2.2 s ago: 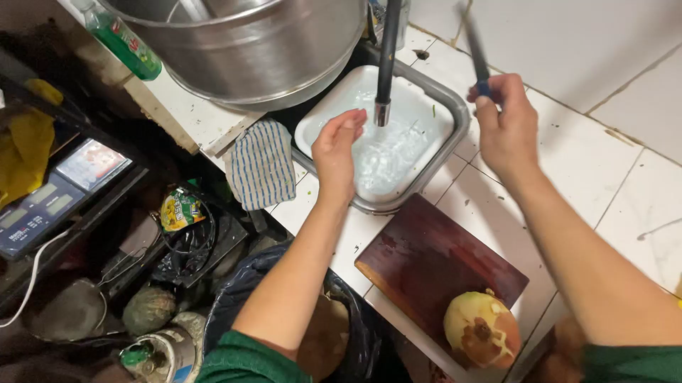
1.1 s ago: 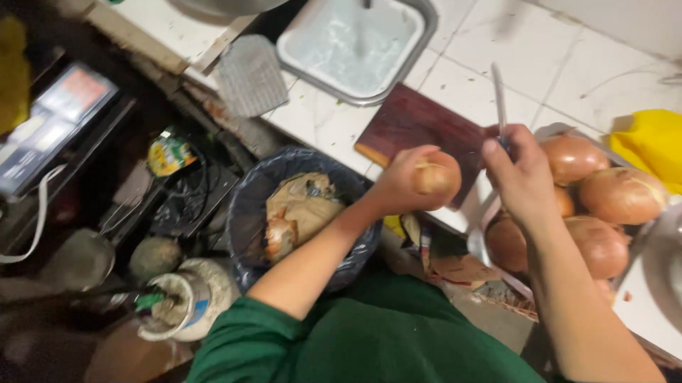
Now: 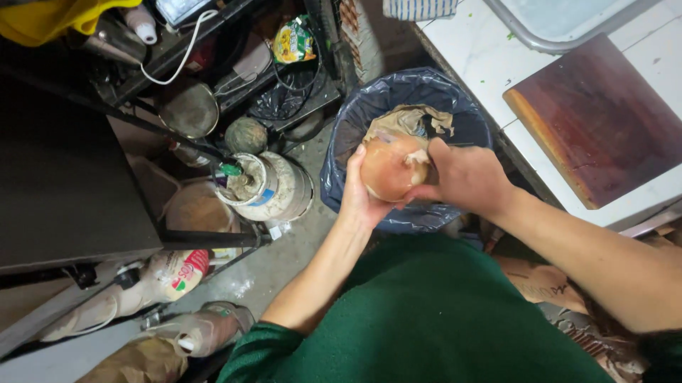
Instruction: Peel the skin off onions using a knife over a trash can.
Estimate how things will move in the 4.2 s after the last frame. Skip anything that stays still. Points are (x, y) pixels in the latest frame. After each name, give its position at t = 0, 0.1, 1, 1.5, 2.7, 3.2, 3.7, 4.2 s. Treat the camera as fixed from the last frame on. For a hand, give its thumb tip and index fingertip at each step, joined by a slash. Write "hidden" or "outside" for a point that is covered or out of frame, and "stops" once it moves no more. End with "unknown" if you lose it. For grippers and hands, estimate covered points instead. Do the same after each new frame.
blue-handled knife: (424, 149) (425, 156) (428, 157) (422, 158) (450, 126) (443, 149) (448, 148) (431, 138)
large onion: (394, 167) (398, 168) (403, 152) (412, 153) (417, 146) (424, 161) (398, 144) (412, 148)
left hand: (361, 139)/(388, 147) (362, 139)/(388, 147) (398, 171)/(365, 136) (390, 138)/(383, 126) (374, 134)/(406, 134) (397, 145)/(414, 133) (368, 132)/(394, 134) (378, 134)/(407, 139)
right hand: (406, 199)/(441, 161) (409, 202)/(442, 170) (417, 175)/(436, 195) (424, 172)/(460, 187) (422, 169)/(439, 133) (434, 166)/(469, 154) (443, 170)/(480, 158) (421, 168)/(455, 158)

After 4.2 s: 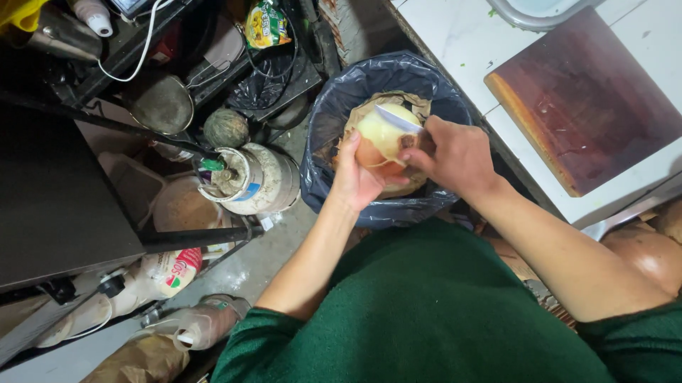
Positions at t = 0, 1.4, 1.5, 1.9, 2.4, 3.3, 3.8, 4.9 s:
blue-handled knife: (407, 126) (422, 113) (409, 118) (383, 186) (403, 117) (407, 114) (413, 108) (426, 133)
large onion: (386, 139) (383, 132) (386, 132) (375, 126) (381, 131) (388, 131) (387, 123) (368, 124)
left hand: (351, 126)/(384, 128) (359, 120)/(362, 102) (354, 117)/(373, 107) (354, 106)/(369, 113) (354, 107)/(374, 118) (358, 105)/(382, 113) (357, 103)/(386, 110) (335, 97)/(365, 112)
right hand: (399, 159)/(434, 145) (415, 133)/(438, 138) (404, 144)/(424, 143) (390, 185)/(425, 178) (391, 146)/(419, 136) (394, 149)/(425, 140) (393, 138)/(432, 133) (428, 156)/(463, 148)

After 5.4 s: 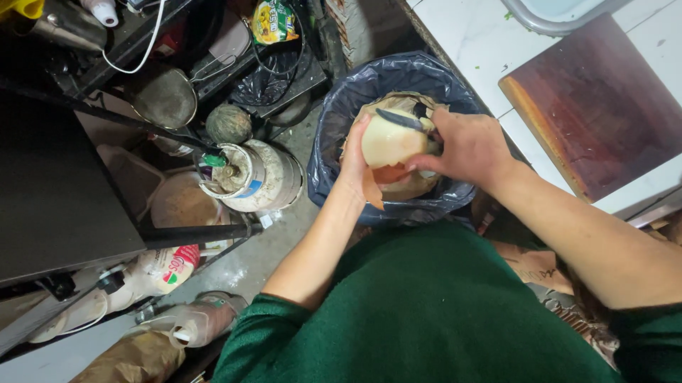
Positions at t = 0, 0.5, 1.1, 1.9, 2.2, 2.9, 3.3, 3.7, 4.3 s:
blue-handled knife: (410, 122) (407, 134) (407, 133) (415, 163) (446, 150) (410, 121) (412, 121) (402, 141) (429, 122)
large onion: (392, 144) (391, 142) (396, 142) (390, 124) (369, 119) (387, 129) (391, 126) (387, 122) (376, 124)
left hand: (365, 105)/(372, 118) (372, 97)/(381, 118) (361, 106)/(400, 114) (359, 94)/(380, 99) (338, 94)/(364, 103) (353, 100)/(384, 104) (357, 95)/(387, 99) (346, 98)/(378, 101) (341, 101)/(367, 102)
right hand: (404, 171)/(443, 138) (406, 166)/(443, 150) (414, 148)/(448, 165) (421, 170)/(460, 168) (454, 156)/(483, 159) (395, 163)/(435, 144) (399, 158)/(439, 141) (405, 149)/(436, 154) (424, 143)/(455, 140)

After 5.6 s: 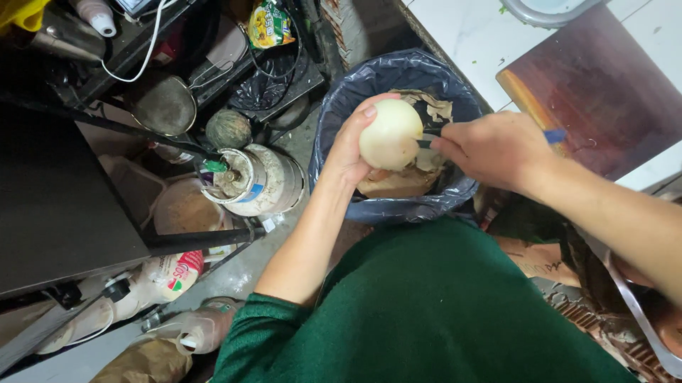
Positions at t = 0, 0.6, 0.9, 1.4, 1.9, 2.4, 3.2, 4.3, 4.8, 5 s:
blue-handled knife: (435, 143) (427, 133) (411, 132) (409, 161) (408, 144) (406, 154) (424, 114) (408, 124) (423, 137) (430, 111)
large onion: (390, 134) (389, 118) (386, 116) (384, 109) (398, 116) (392, 130) (384, 140) (400, 125) (377, 115) (378, 117)
left hand: (373, 113)/(394, 94) (369, 122)/(371, 82) (372, 96)/(380, 98) (382, 119)/(358, 85) (378, 135)/(359, 83) (369, 122)/(371, 106) (364, 122)/(362, 120) (382, 114)/(378, 97) (351, 100)/(362, 101) (347, 97)/(370, 101)
right hand: (442, 143)/(466, 147) (430, 136)/(449, 149) (411, 135)/(425, 153) (407, 138)/(411, 158) (408, 132)/(421, 157) (405, 143)/(415, 167) (430, 124)/(438, 130) (414, 136)/(445, 139) (412, 152)/(447, 143) (420, 146)/(447, 127)

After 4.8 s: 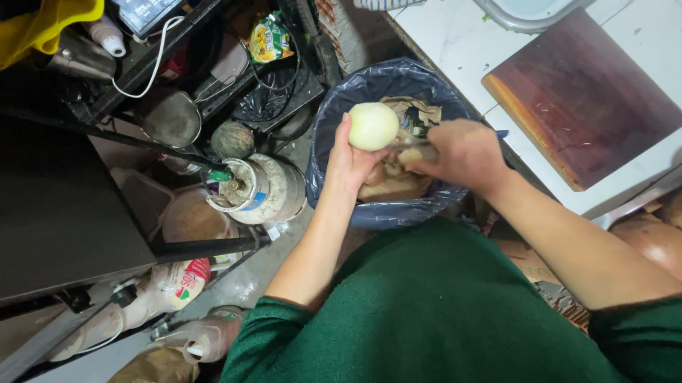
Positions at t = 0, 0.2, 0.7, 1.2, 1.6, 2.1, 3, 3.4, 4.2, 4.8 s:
blue-handled knife: (416, 146) (422, 120) (417, 115) (418, 106) (421, 80) (403, 107) (425, 149) (416, 151) (397, 156) (438, 95)
large onion: (372, 126) (373, 127) (381, 139) (391, 149) (390, 154) (385, 139) (395, 146) (400, 142) (387, 147) (398, 144)
left hand: (346, 112)/(358, 112) (342, 109)/(365, 112) (355, 126)/(370, 118) (368, 132)/(376, 123) (370, 136)/(375, 127) (358, 123)/(374, 126) (357, 128)/(385, 127) (368, 128)/(381, 122) (391, 131)/(384, 115) (385, 135)/(388, 124)
right hand: (406, 160)/(440, 150) (415, 154)/(440, 135) (425, 130)/(419, 142) (398, 139)/(414, 121) (408, 117)/(425, 107) (392, 174)/(421, 130) (387, 175)/(395, 172) (404, 156)/(415, 192) (400, 164)/(423, 187) (420, 102)/(430, 123)

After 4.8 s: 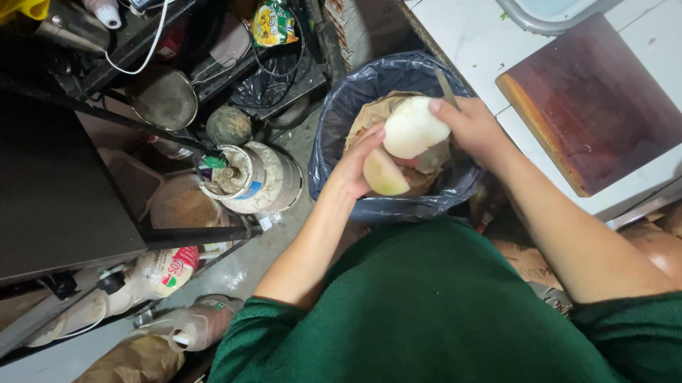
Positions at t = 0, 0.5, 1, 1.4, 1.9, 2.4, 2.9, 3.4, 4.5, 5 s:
blue-handled knife: (449, 94) (415, 98) (411, 116) (405, 137) (418, 99) (435, 96) (426, 131) (416, 127) (397, 153) (424, 131)
large onion: (405, 140) (388, 143) (390, 143) (389, 142) (386, 140) (372, 140) (369, 113) (370, 119) stops
left hand: (394, 129)/(396, 119) (375, 128)/(398, 144) (383, 133)/(397, 144) (379, 130)/(394, 143) (382, 129)/(384, 124) (352, 125)/(389, 141) (353, 108)/(361, 101) (361, 107)/(354, 94) stops
right hand: (430, 99)/(437, 122) (422, 103)/(431, 128) (402, 164)/(438, 130) (401, 150)/(435, 148) (401, 129)/(430, 126) (424, 113)/(441, 119) (400, 148)/(401, 160) (394, 175)/(417, 145) (394, 164)/(419, 169) (419, 144)/(438, 130)

